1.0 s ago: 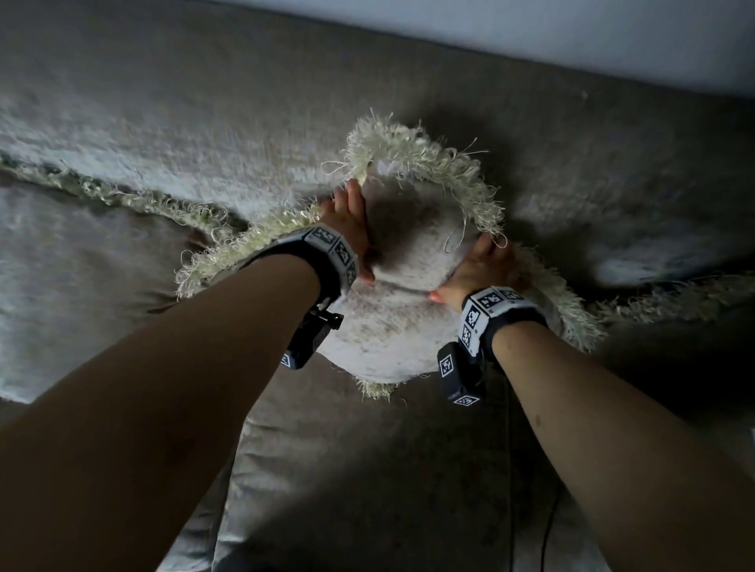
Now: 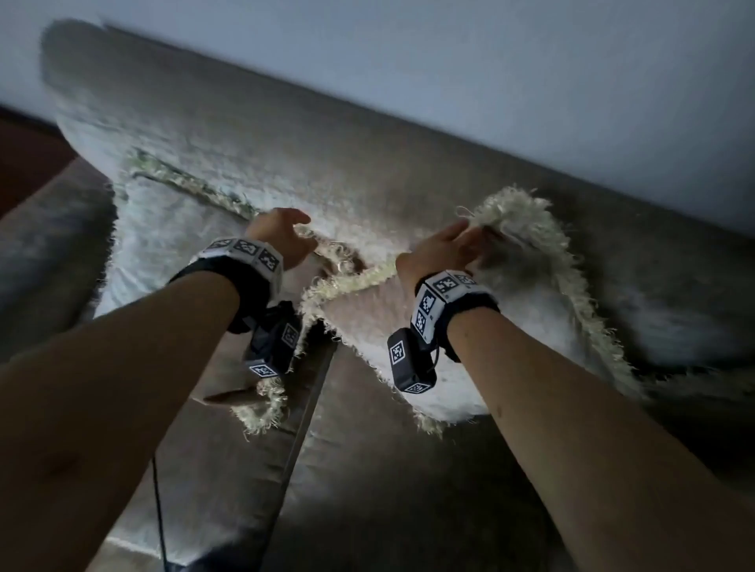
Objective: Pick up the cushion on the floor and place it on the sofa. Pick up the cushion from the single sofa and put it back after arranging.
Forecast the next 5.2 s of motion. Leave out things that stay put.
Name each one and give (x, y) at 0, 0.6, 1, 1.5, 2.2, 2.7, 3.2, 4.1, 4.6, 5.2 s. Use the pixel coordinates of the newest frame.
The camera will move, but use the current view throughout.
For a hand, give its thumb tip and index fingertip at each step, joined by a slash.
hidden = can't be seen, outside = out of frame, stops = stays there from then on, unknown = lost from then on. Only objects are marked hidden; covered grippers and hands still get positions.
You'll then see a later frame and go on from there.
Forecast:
light beige fringed cushion: (472, 313) (436, 318) (436, 318) (436, 318) (436, 318) (436, 318) (436, 318) hidden hidden hidden
taupe fringed cushion: (183, 265) (183, 265) (188, 282) (145, 221) (190, 237) (186, 240) (155, 230) outside hidden hidden
left hand: (318, 240)/(308, 220) (122, 224)/(83, 202) (153, 278)/(134, 256) (100, 210)/(90, 194) (155, 215)/(144, 199) (152, 225)/(140, 206) (123, 217)/(99, 209) unknown
right hand: (402, 260)/(469, 224) (181, 228)/(234, 194) (199, 272)/(244, 226) (170, 236)/(221, 221) (205, 252)/(256, 248) (211, 258)/(267, 247) (212, 246)/(244, 239) outside unknown

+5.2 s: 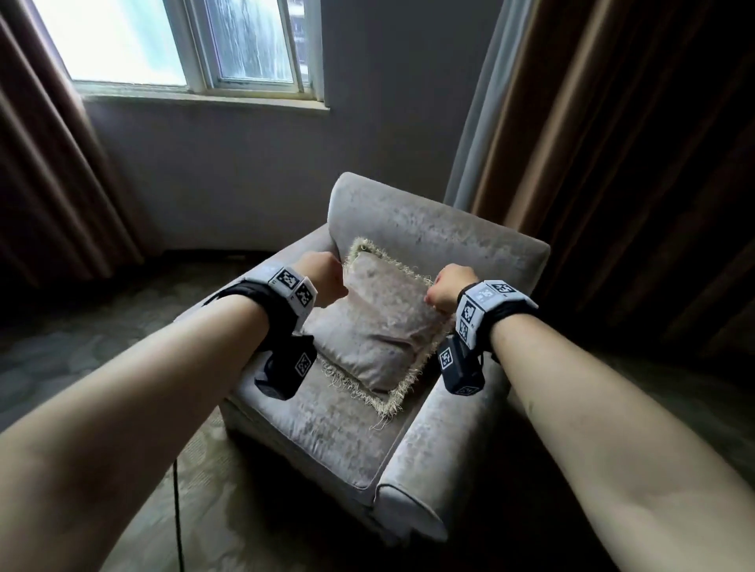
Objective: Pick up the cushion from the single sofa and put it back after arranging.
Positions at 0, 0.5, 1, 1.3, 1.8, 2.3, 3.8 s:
mottled gray fringed cushion: (372, 327) (372, 327) (372, 327) (372, 327) (375, 333) (368, 319) (393, 267)
left hand: (346, 287)/(337, 289) (327, 230)/(322, 234) (348, 258)/(338, 248) (355, 282)/(343, 265) (366, 308)/(350, 292) (357, 295)/(343, 289) (381, 260)/(385, 234)
right hand: (426, 299)/(432, 300) (401, 260)/(405, 266) (385, 269)/(401, 263) (374, 284)/(396, 260) (380, 311)/(398, 290) (385, 293)/(394, 286) (404, 277)/(442, 268)

